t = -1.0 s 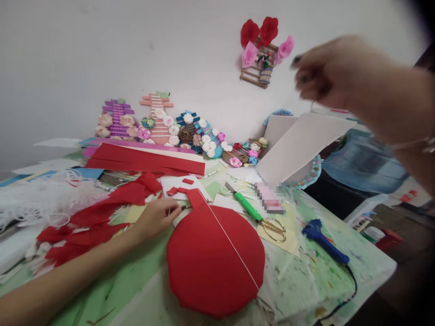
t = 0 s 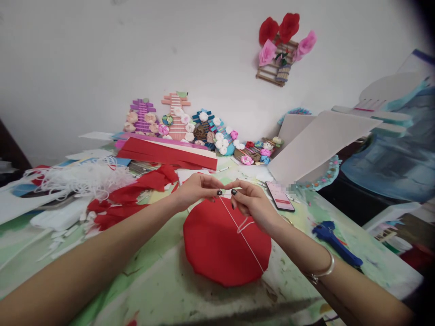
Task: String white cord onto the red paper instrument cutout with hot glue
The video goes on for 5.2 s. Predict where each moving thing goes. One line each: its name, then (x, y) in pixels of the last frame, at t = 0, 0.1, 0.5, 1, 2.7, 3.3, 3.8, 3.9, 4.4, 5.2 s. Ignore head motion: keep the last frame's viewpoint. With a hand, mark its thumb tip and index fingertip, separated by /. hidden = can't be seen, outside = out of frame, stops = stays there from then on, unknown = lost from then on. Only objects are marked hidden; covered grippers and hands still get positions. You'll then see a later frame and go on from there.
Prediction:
red paper instrument cutout: (226, 241) (226, 241) (226, 241) (224, 238) (238, 282) (239, 280) (226, 266) (229, 266) (221, 262) (218, 260)
white cord: (242, 223) (247, 220) (236, 222) (236, 232) (229, 252) (233, 258) (227, 259) (223, 252) (221, 248) (224, 247)
left hand: (224, 193)/(223, 188) (218, 187)/(218, 184) (207, 177)/(208, 177) (208, 179)/(209, 180) (225, 165)/(219, 159) (224, 179)/(227, 170) (219, 170)/(216, 169) (215, 172)/(211, 171) (208, 177)/(205, 174) (206, 180)/(205, 177)
right hand: (231, 195)/(225, 190) (239, 201)/(232, 195) (258, 259)/(253, 260) (263, 284)/(254, 290) unknown

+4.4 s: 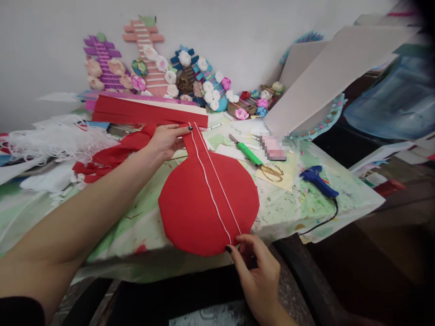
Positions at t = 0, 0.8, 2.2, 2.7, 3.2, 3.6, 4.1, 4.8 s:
red paper instrument cutout: (209, 201) (209, 201) (208, 203) (211, 202) hidden (191, 146) (191, 159) (193, 160)
white cord: (211, 192) (215, 191) (215, 195) (215, 194) (204, 16) (229, 189) (222, 205) (224, 208)
left hand: (193, 129)/(189, 126) (192, 134)/(191, 131) (189, 129)/(190, 125) (189, 115)/(190, 110) (194, 10)/outside (218, 198)/(239, 197) (215, 206)/(226, 187) (215, 211)/(224, 208)
right hand: (233, 247)/(235, 244) (241, 257)/(241, 265) unknown

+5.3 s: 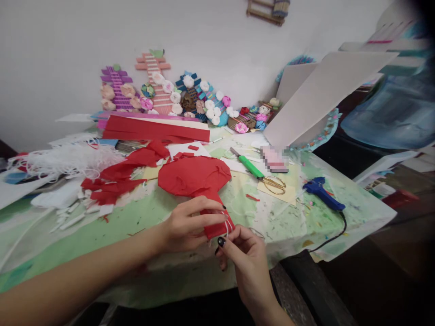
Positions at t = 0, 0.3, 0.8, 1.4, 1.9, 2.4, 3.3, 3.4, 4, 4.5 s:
white cord: (227, 227) (227, 230) (226, 231) (229, 238) (227, 233) (225, 237) (224, 239) stops
blue hot glue gun: (322, 193) (322, 193) (322, 193) (322, 193) (320, 190) (313, 198) (284, 231) (281, 232) (275, 233) (274, 234)
right hand: (219, 239)/(226, 249) (219, 242)/(227, 250) (221, 244)/(228, 252) (243, 244)/(246, 247) (315, 194)/(327, 196) unknown

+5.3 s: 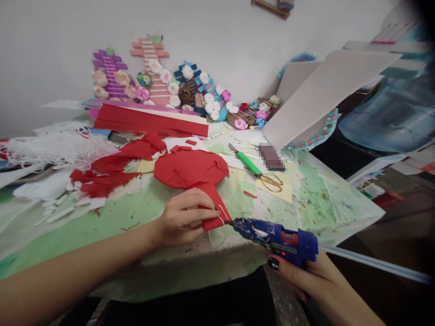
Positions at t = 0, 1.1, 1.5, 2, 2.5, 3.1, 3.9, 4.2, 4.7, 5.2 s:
white cord: (222, 239) (222, 237) (221, 237) (224, 235) (223, 235) (227, 229) (225, 231) (227, 231) (231, 228) (225, 229)
blue hot glue gun: (282, 241) (282, 243) (319, 198) (335, 195) (336, 201) stops
right hand: (269, 257)/(263, 251) (274, 260)/(269, 239) (310, 207)/(318, 205) (332, 197)/(336, 201) (306, 207)/(304, 198) (223, 237)/(221, 246) (228, 242)/(225, 259) (232, 243)/(231, 262) (237, 236)/(231, 249) (226, 238)/(224, 254)

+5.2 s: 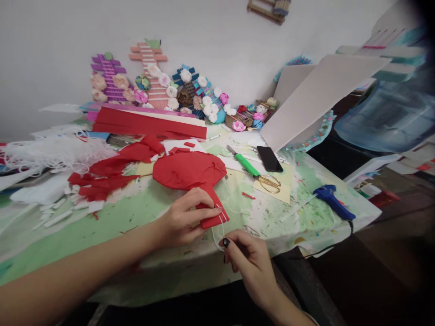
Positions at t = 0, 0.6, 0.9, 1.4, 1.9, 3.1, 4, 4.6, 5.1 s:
red paper instrument cutout: (190, 172) (189, 172) (189, 172) (190, 173) (189, 173) (185, 123) (199, 183) (205, 198) (204, 200)
white cord: (223, 230) (217, 237) (217, 237) (223, 231) (227, 230) (229, 127) (217, 160) (210, 192) (210, 198)
left hand: (213, 222)/(225, 215) (212, 219)/(226, 211) (210, 219)/(222, 208) (213, 220)/(223, 216) (213, 219)/(224, 214) (222, 109)/(232, 101) (190, 34)/(189, 51) (202, 124)/(198, 126) (198, 138)/(196, 138)
right hand: (224, 240)/(223, 256) (222, 234)/(219, 249) (221, 235)/(219, 249) (227, 238)/(224, 254) (233, 239)/(228, 255) (226, 155)/(220, 173) (229, 229)/(221, 245) (219, 248)/(213, 259) (217, 253)/(213, 258)

